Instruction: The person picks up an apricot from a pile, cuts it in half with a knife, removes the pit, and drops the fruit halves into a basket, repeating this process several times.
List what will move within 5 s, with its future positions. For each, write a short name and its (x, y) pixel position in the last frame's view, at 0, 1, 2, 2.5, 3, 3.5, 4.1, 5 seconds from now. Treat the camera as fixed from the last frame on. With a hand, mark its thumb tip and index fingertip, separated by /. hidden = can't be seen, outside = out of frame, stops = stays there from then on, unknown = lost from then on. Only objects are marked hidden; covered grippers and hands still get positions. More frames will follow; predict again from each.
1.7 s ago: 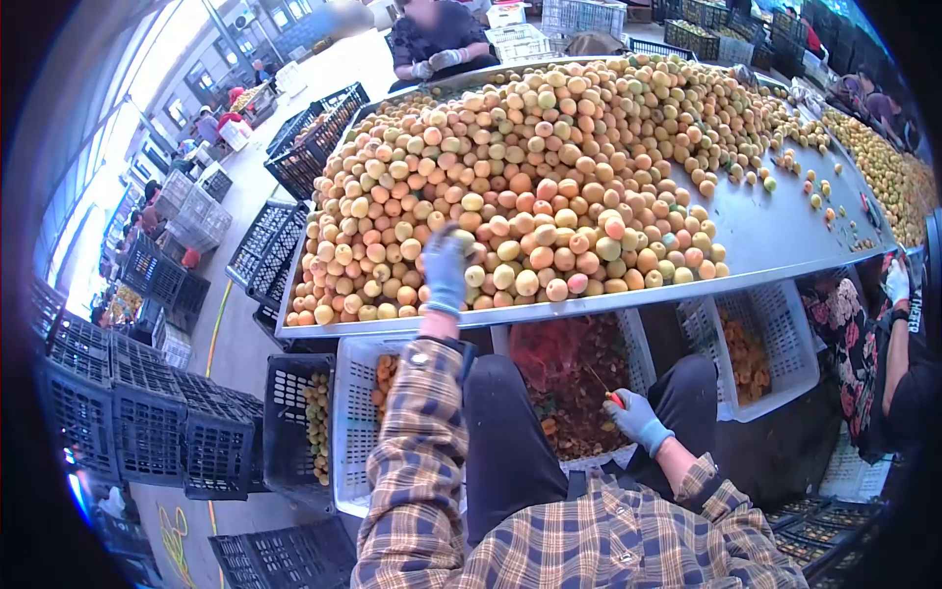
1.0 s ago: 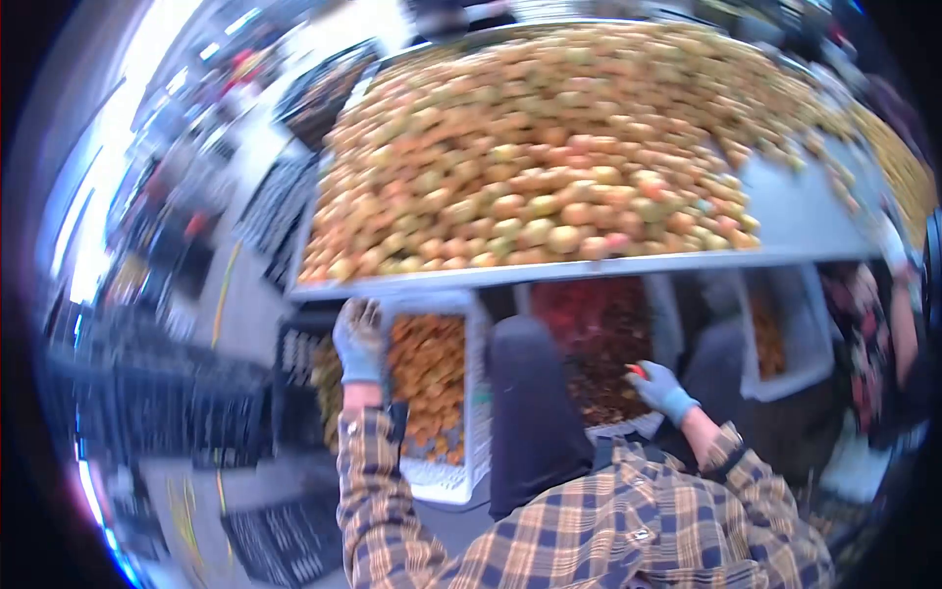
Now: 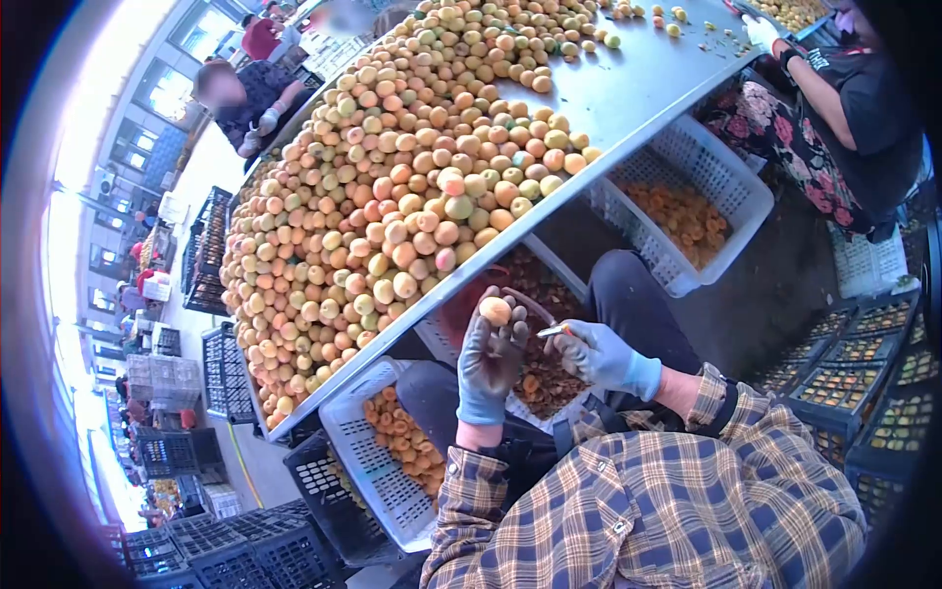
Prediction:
red-handled curved knife: (559, 328) (556, 358) (560, 335) (574, 318) (571, 319) (566, 313) (541, 339) (540, 337)
orange apricot: (496, 311) (515, 334) (519, 335) (550, 349) (547, 336) (519, 340) (536, 355) hidden
left hand: (480, 319)/(491, 294) (507, 338)/(524, 324) (502, 334)/(528, 324) (524, 342)/(550, 333) (552, 347)/(542, 326) (516, 352)/(512, 326) (532, 367)/(524, 345) (371, 347)/(368, 337)
right hand: (556, 342)/(552, 353) (551, 368)/(563, 370) (546, 364)/(555, 336) (562, 345)/(552, 337) (557, 338)/(561, 327) (553, 334)/(562, 330) (543, 357)/(542, 351) (541, 355)/(546, 338)

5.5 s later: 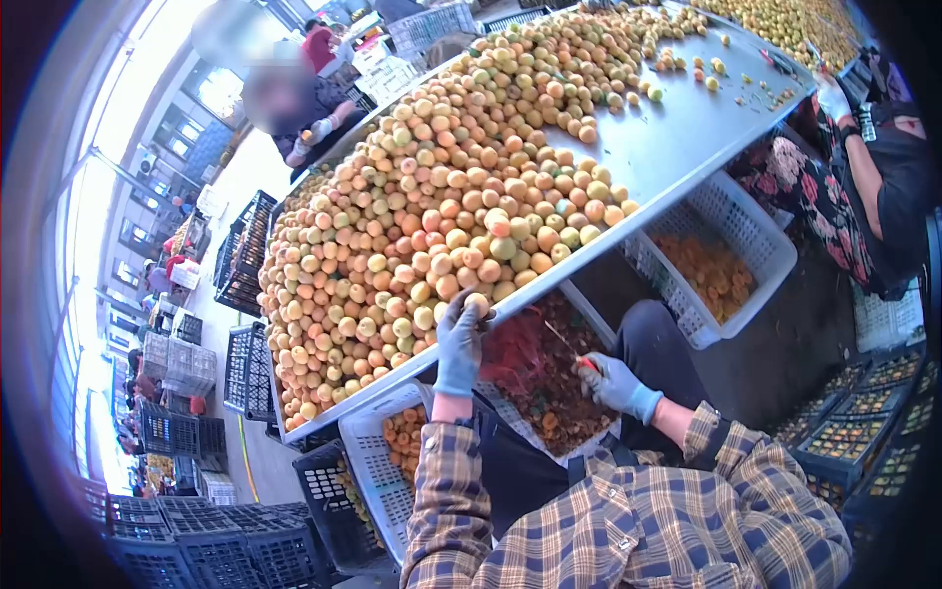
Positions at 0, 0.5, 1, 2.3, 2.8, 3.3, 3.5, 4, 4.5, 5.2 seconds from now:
red-handled curved knife: (580, 359) (578, 392) (572, 388) (578, 386) (569, 382) (573, 365) (578, 368) (588, 348) (576, 361) (576, 352)
pinkish-orange apricot: (477, 305) (540, 369) (547, 378) (563, 372) (562, 369) (572, 377) (574, 381) (569, 377) (558, 382) (391, 446)
left hand: (476, 305)/(477, 292) (524, 373)/(543, 354) (537, 385)/(552, 364) (552, 375)/(569, 364) (543, 371)/(570, 366) (556, 376)/(579, 371) (564, 383)/(578, 373) (547, 375)/(568, 363) (562, 387)/(557, 371) (392, 434)/(373, 422)
right hand: (579, 376)/(579, 370) (579, 401)/(580, 411) (570, 399)/(576, 411) (576, 396)/(583, 399) (569, 393)/(579, 396) (573, 390)/(578, 362) (572, 392)/(574, 370) (582, 372)/(575, 359) (576, 377)/(577, 363) (570, 371)/(564, 363)

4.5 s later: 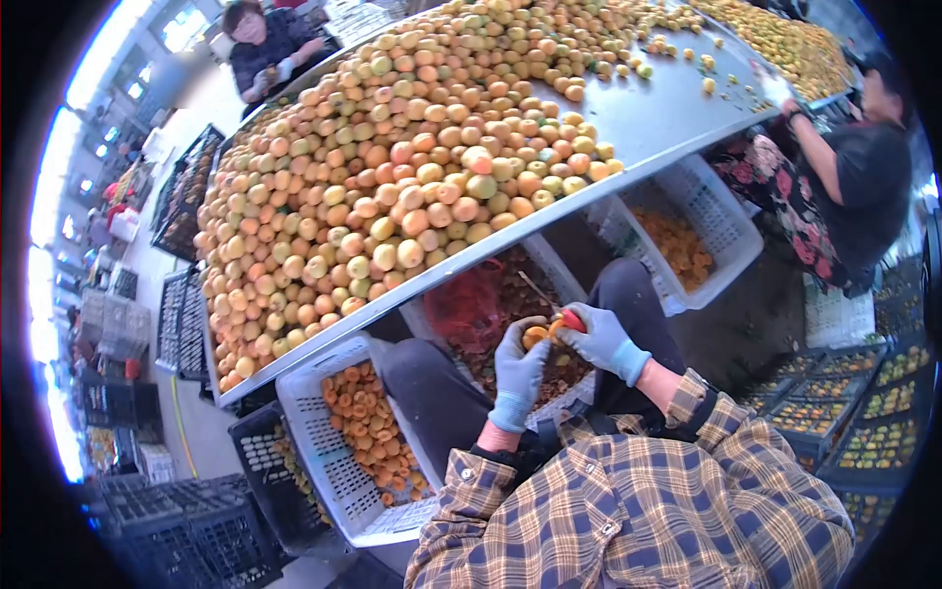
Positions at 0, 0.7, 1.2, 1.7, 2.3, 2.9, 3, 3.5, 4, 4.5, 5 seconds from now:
red-handled curved knife: (561, 312) (567, 300) (570, 319) (583, 341) (574, 326) (581, 324) (578, 323) (570, 330) (589, 325) (569, 359) (551, 358)
pinkish-orange apricot: (542, 334) (348, 407) hidden hidden hidden hidden hidden hidden hidden hidden hidden
yellow-green apricot: hidden hidden (379, 251) (535, 328) (551, 354) (553, 343) (556, 348) (558, 361) (540, 340) (537, 342) (531, 336)
left hand: (548, 339)/(542, 321) (348, 392)/(326, 378) (385, 254)/(376, 237) (538, 341)/(530, 304) (562, 372)/(555, 336) (558, 355)/(556, 327) (562, 360)/(562, 332) (567, 374)/(564, 343) (536, 347)/(540, 321) (531, 346)/(542, 325) (515, 338)/(545, 325)
right hand: (561, 329)/(561, 314) (562, 321)/(553, 312) (564, 339)/(565, 327) (585, 353)/(581, 353) (562, 359)/(564, 350) (570, 350)/(570, 328) (566, 355)/(568, 333) (570, 361)/(569, 340) (580, 342)/(580, 340) (568, 373)/(578, 373) (550, 370)/(558, 366)

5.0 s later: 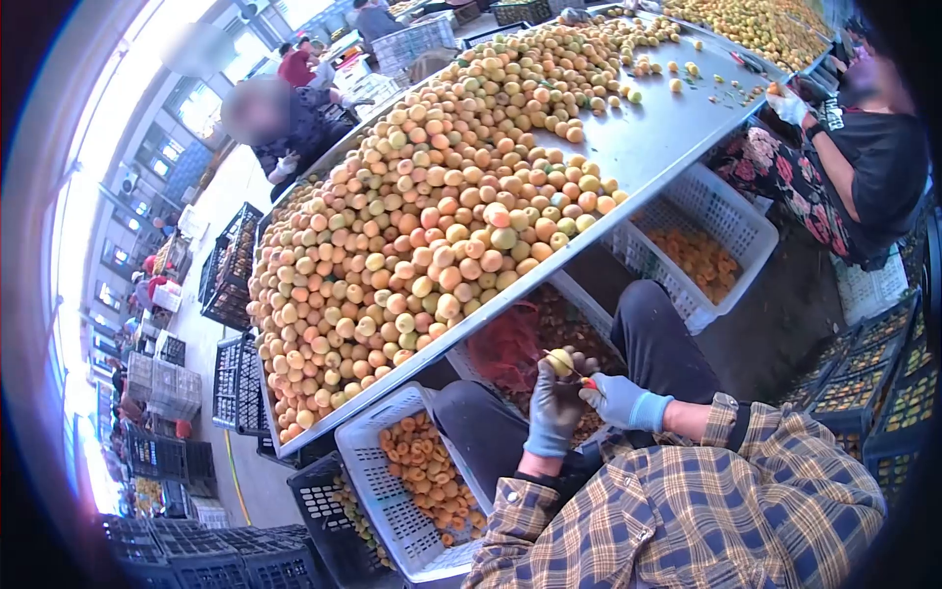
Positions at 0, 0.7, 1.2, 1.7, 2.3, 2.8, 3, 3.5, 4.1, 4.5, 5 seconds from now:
red-handled curved knife: (581, 380) (578, 367) (576, 374) (575, 375) (594, 361) (590, 357) (582, 360) (589, 357) (588, 349) (572, 358) (567, 358)
yellow-green apricot: (559, 362) (561, 358) (551, 359) (562, 362) (557, 364) (589, 371) (588, 376) (590, 372) (563, 369) (564, 373) (554, 376)
left hand: (544, 366)/(571, 351) (554, 359)/(563, 347) (535, 360)/(557, 350) (539, 360)/(569, 356) (532, 363)/(567, 356) (573, 363)/(595, 362) (574, 366)/(592, 365) (579, 366)/(595, 370) (549, 361)/(566, 353) (548, 368)/(564, 357) (546, 374)/(553, 358)
right hand: (581, 391)/(590, 387) (579, 381)/(585, 380) (576, 386)/(585, 383) (576, 386)/(586, 383) (589, 392)/(597, 368) (585, 390)/(589, 362) (585, 390)/(585, 358) (587, 389)/(584, 358) (581, 365)/(572, 361) (572, 384)/(573, 363) (570, 387)/(564, 370)

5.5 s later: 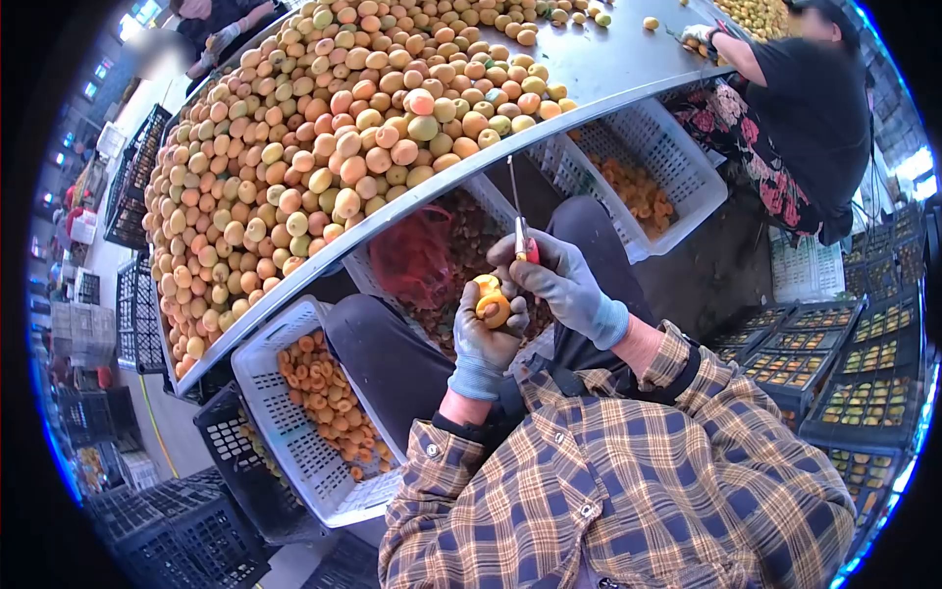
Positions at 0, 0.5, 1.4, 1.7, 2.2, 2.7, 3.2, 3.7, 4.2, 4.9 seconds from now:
red-handled curved knife: (521, 236) (537, 236) (543, 280) (540, 253) (543, 243) (525, 302) (515, 272) (505, 269) (520, 255) (526, 271)
yellow-green apricot: (490, 302) (513, 319) (511, 324) (515, 326) (516, 333) (497, 311) (394, 335) hidden hidden hidden
yellow-orange apricot: hidden hidden hidden hidden hidden hidden hidden (331, 188) (395, 199) (489, 276)
left hand: (469, 281)/(493, 277) (491, 281)/(516, 284) (502, 292)/(522, 298) (502, 299)/(520, 303) (511, 305)/(526, 309) (482, 279)/(508, 285) (375, 315)/(391, 305) (343, 187)/(325, 180) (388, 209)/(379, 183) (481, 282)/(490, 251)
right hand: (518, 264)/(500, 255) (506, 260)/(492, 262) (498, 275)/(491, 285) (501, 256)/(495, 276) (513, 247)/(509, 269) (513, 313)/(505, 289) (503, 294)/(504, 280) (503, 283)/(503, 288) (520, 265)/(503, 266) (525, 287)/(529, 295)

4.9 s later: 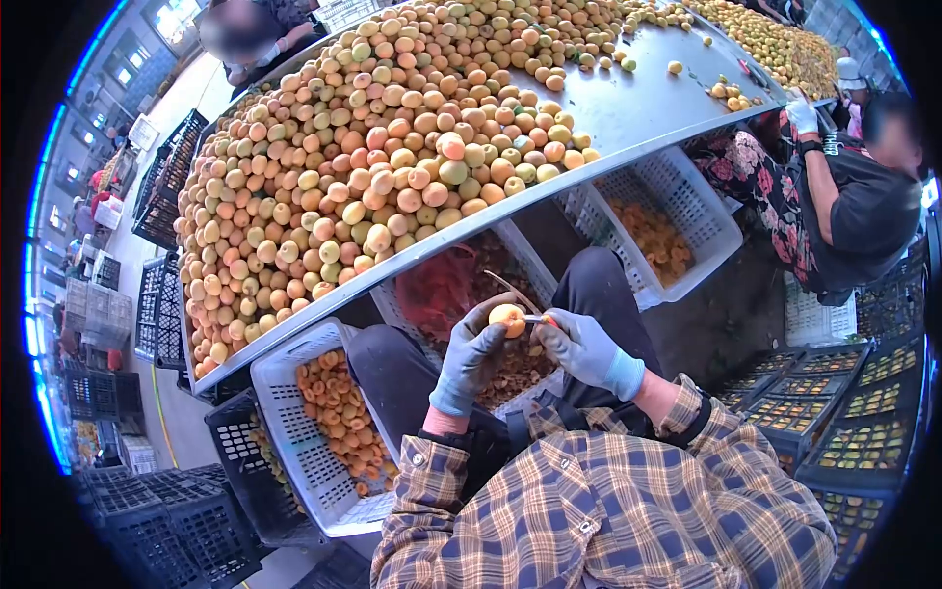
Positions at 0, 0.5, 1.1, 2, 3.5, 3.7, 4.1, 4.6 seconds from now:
red-handled curved knife: (540, 318) (540, 319) (536, 321) (532, 324) (519, 337) (516, 325) (525, 311) (559, 290)
yellow-orange apricot: (506, 320) (515, 321) (515, 324) (485, 307) (492, 310) (500, 310) (526, 326) (511, 319)
left hand: (498, 326)/(509, 296) (516, 331)/(518, 301) (518, 333)/(518, 308) (469, 309)/(490, 287) (474, 304)/(506, 303) (479, 303)/(513, 302) (514, 320)/(536, 318) (473, 313)/(510, 308)
right hand: (538, 332)/(541, 340) (540, 331)/(547, 330) (533, 332)/(526, 330) (530, 333)/(536, 339) (516, 346)/(526, 345) (514, 340)/(524, 336) (525, 342)/(530, 303) (537, 323)/(523, 310)

